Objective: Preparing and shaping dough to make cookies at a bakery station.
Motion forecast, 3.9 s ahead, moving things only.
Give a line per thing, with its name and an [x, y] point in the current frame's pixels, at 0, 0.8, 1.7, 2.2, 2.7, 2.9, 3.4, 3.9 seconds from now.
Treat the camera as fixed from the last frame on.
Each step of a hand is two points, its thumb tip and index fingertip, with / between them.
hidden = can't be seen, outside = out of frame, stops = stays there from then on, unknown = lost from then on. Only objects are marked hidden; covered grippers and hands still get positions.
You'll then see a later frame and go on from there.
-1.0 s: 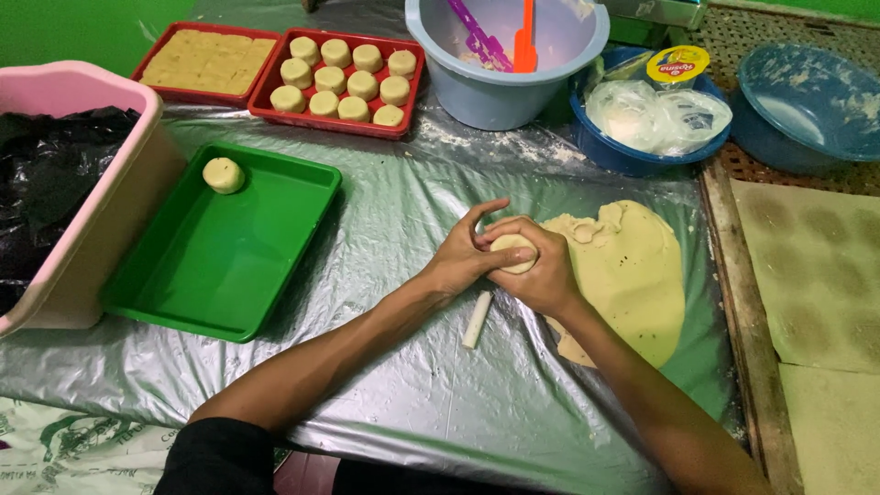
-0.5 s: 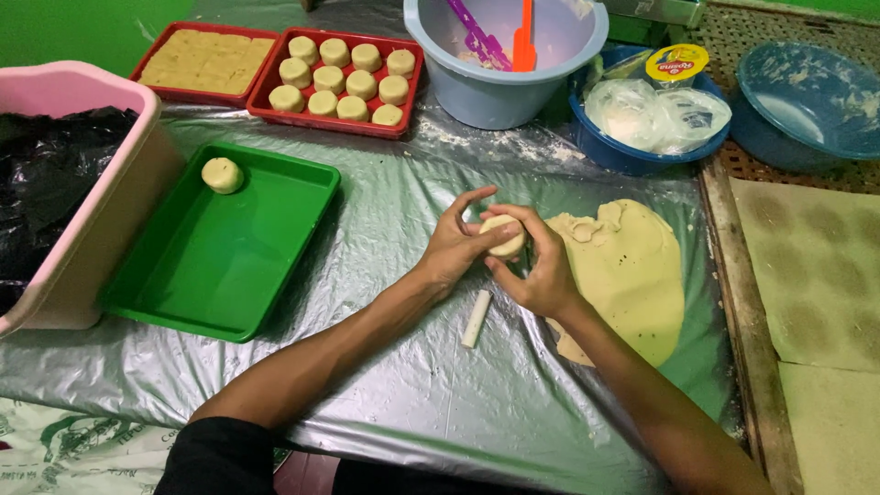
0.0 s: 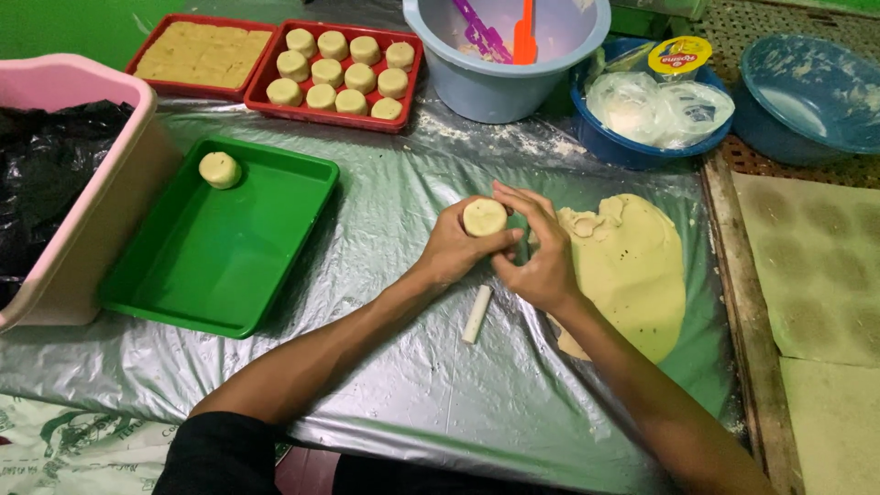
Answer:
left hand: [517, 239]/[505, 214] [515, 251]/[511, 220] [520, 256]/[508, 233] [520, 257]/[511, 234] [515, 266]/[510, 228] [520, 254]/[509, 227] [521, 253]/[510, 227] [516, 247]/[506, 222]
right hand: [496, 246]/[493, 195] [493, 248]/[475, 227] [500, 244]/[484, 207] [504, 240]/[484, 204] [485, 249]/[463, 230] [498, 247]/[480, 208] [501, 252]/[478, 208] [496, 251]/[497, 189]

